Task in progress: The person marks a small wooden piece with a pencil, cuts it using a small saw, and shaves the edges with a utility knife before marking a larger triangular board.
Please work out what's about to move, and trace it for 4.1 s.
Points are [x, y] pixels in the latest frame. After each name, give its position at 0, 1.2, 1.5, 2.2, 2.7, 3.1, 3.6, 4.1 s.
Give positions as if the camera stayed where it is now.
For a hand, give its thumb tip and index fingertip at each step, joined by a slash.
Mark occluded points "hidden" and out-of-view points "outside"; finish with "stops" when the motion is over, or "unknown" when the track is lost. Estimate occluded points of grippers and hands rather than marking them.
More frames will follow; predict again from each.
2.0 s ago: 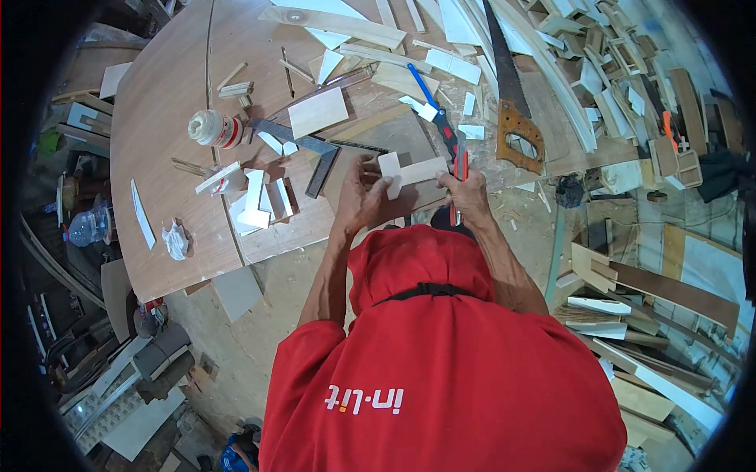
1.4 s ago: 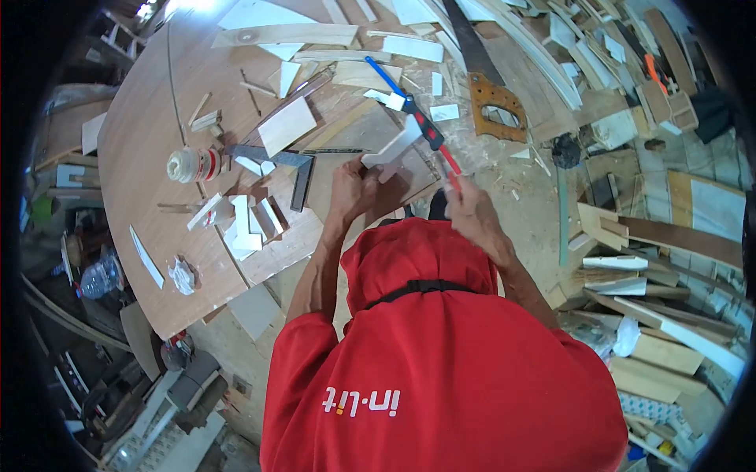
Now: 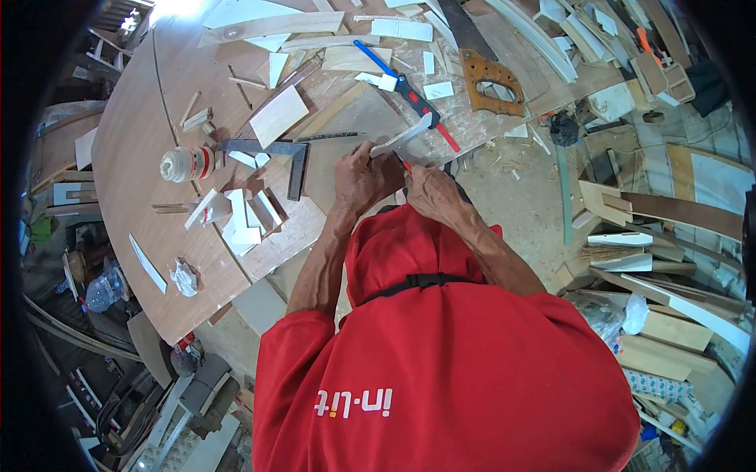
small notched white wooden piece: [402, 137] [386, 125] [387, 126] [395, 131] [378, 120] [407, 160] [383, 140] [395, 140]
red utility knife: [406, 165] [411, 168] [404, 158] [406, 161] [446, 140] [448, 143] [453, 130] [394, 161]
left hand: [381, 155]/[382, 149] [372, 146]/[370, 139] [373, 147]/[371, 142] [378, 151]/[375, 143] [369, 154]/[372, 144] [358, 171]/[361, 145] [361, 154]/[360, 149] [366, 160]/[370, 154]
right hand: [409, 180]/[415, 180] [417, 182]/[423, 181] [408, 171]/[416, 169] [410, 175]/[416, 176] [432, 127]/[425, 139] [423, 153]/[425, 151] [447, 129]/[451, 137] [398, 177]/[408, 170]

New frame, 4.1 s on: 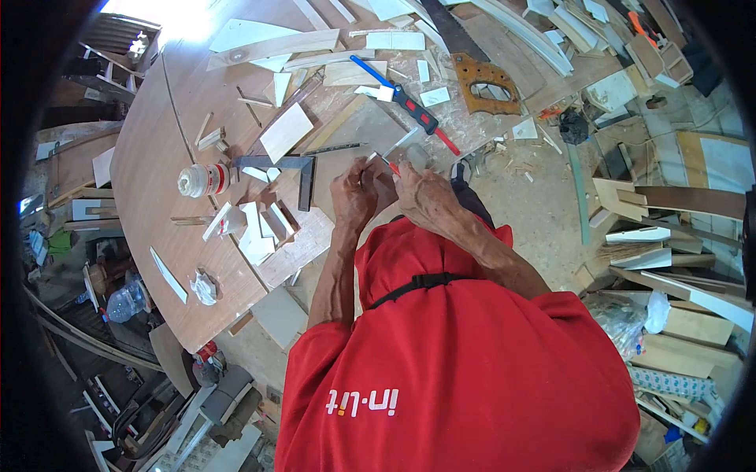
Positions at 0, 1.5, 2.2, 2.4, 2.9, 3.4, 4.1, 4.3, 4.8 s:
small notched white wooden piece: [393, 147] [395, 162] [396, 158] [396, 158] [397, 157] [397, 158] [390, 152] [381, 151] [371, 143]
red utility knife: [393, 168] [412, 161] [389, 160] [387, 159] [392, 164] [391, 166] [436, 141] [421, 130] [398, 165]
left hand: [367, 169]/[371, 163] [374, 175]/[355, 164] [392, 193]/[374, 166] [391, 192]/[374, 166] [392, 193]/[375, 166] [392, 194]/[374, 166] [380, 190]/[368, 166] [369, 181]/[363, 162] [357, 166]/[355, 159]
right hand: [398, 183]/[408, 175] [413, 171]/[420, 164] [396, 178]/[405, 161] [396, 178]/[404, 162] [397, 184]/[407, 167] [397, 186]/[409, 172] [423, 135]/[425, 136] [403, 125]/[403, 126] [407, 175]/[415, 173]

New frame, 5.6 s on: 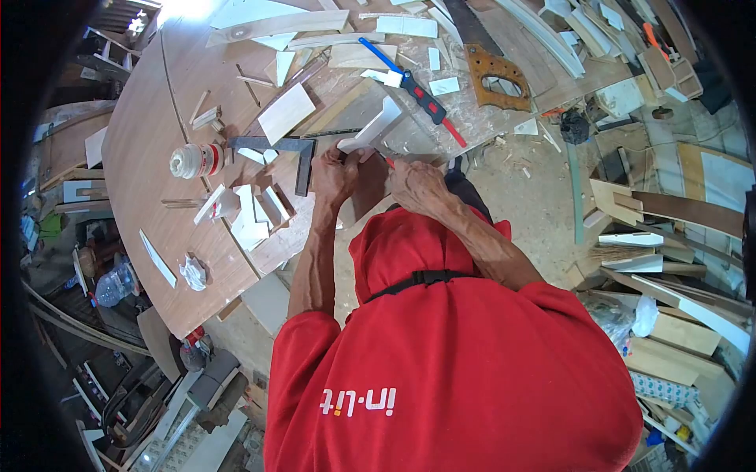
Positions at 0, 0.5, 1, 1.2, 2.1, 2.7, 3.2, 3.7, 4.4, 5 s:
small notched white wooden piece: [372, 130] [367, 125] [367, 127] [375, 138] [360, 123] [386, 139] [390, 145] [373, 133] [402, 136] [413, 139]
red utility knife: [389, 162] [394, 163] [408, 138] [418, 139] [408, 147] [409, 164] [404, 159] [421, 150] [465, 150] [469, 184]
left hand: [359, 151]/[358, 143] [357, 148]/[353, 143] [367, 153]/[371, 150] [370, 162]/[363, 147] [360, 135]/[362, 126] [379, 150]/[384, 144] [384, 153]/[386, 151] [376, 149]/[376, 141] [398, 143]/[403, 138] [406, 146]/[418, 152]
right hand: [397, 176]/[401, 177] [404, 176]/[411, 174] [389, 149]/[392, 154] [398, 149]/[402, 151] [412, 165]/[418, 163] [415, 184]/[420, 177] [415, 174]/[418, 172] [425, 168]/[429, 173] [449, 163]/[447, 163] [467, 189]/[461, 183]

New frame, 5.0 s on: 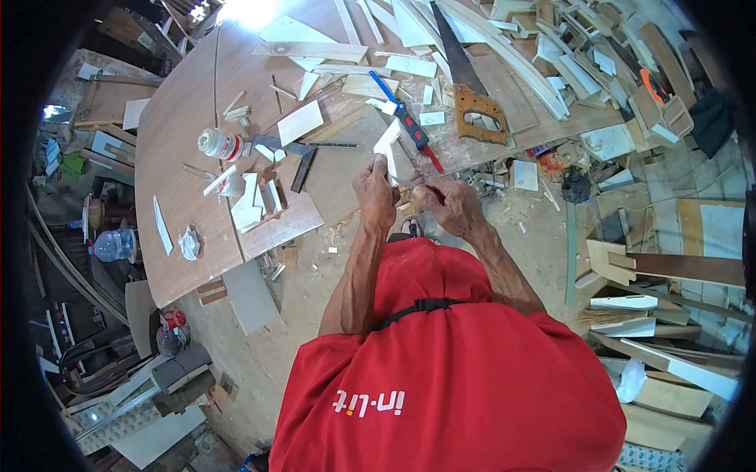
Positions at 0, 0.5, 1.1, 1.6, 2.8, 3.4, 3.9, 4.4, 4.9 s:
small notched white wooden piece: [387, 150] [403, 161] [419, 171] [406, 168] [398, 173] [395, 170] [394, 168] [386, 155] [392, 160]
red utility knife: [425, 189] [433, 172] [474, 157] [462, 172] [417, 192] [407, 206] [408, 193] [409, 179] [404, 178]
left hand: [380, 154]/[391, 162] [393, 166]/[403, 175] [376, 162]/[402, 173] [397, 170]/[402, 170] [390, 185]/[394, 176] [391, 186]/[394, 173] [389, 185]/[392, 172] [381, 159]/[380, 156] [384, 160]/[380, 159]
right hand: [420, 189]/[421, 190] [427, 174]/[436, 177] [449, 166]/[457, 176] [435, 174]/[440, 184] [419, 203]/[424, 198] [413, 200]/[419, 202] [412, 196]/[422, 203] [409, 191]/[418, 187] [408, 197]/[414, 190]

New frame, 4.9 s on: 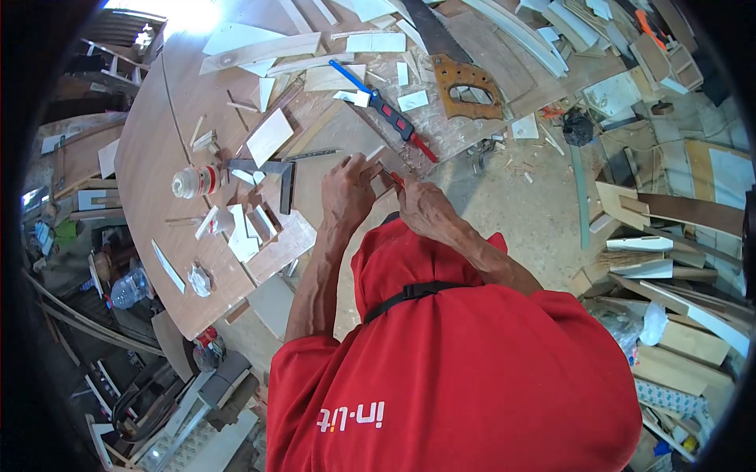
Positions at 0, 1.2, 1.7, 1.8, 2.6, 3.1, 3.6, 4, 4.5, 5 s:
small notched white wooden piece: [377, 168] [378, 163] [380, 166] [379, 164] [368, 153] [365, 157] [381, 177] [387, 178] [381, 191] [404, 211]
red utility knife: [395, 179] [395, 175] [397, 174] [396, 173] [398, 180] [391, 172] [427, 191] [432, 179] [421, 184] [419, 153]
left hand: [368, 170]/[364, 170] [369, 171]/[368, 165] [369, 174]/[367, 168] [368, 173]/[367, 167] [367, 165]/[356, 153] [362, 169]/[356, 151] [375, 191]/[377, 181] [366, 204]/[356, 183] [365, 181]/[381, 197] [387, 198]/[401, 204]
right hand: [404, 200]/[409, 188] [403, 192]/[408, 186] [403, 194]/[408, 187] [402, 192]/[407, 186] [408, 195]/[413, 192] [395, 188]/[404, 186] [419, 170]/[408, 193] [417, 201]/[418, 201] [424, 182]/[414, 195] [424, 163]/[426, 168]

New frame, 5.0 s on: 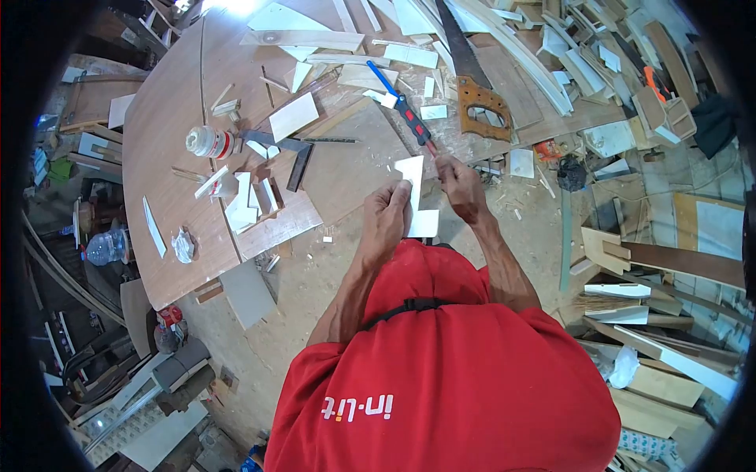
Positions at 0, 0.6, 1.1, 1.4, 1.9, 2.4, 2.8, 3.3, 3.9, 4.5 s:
small notched white wooden piece: [415, 198] [395, 186] [396, 179] [393, 159] [391, 159] [392, 159] [400, 169] [394, 168] [411, 187] [415, 182]
red utility knife: [435, 153] [434, 179] [428, 187] [410, 176] [406, 177] [403, 173] [436, 175] [436, 175] [425, 176] [449, 182]
left hand: [403, 183]/[413, 192] [400, 211]/[380, 178] [390, 195]/[390, 179] [380, 165]/[380, 162] [381, 163]/[381, 162] [383, 161]/[387, 160] [390, 186]/[397, 169] [386, 162]/[391, 162] [400, 174]/[413, 181] [405, 173]/[419, 180]
right hand: [439, 161]/[438, 170] [415, 188]/[417, 192] [426, 190]/[426, 194] [412, 188]/[419, 184] [408, 191]/[414, 186] [409, 190]/[414, 188] [427, 176]/[419, 184] [428, 190]/[417, 190] [433, 175]/[431, 198] [458, 180]/[446, 181]

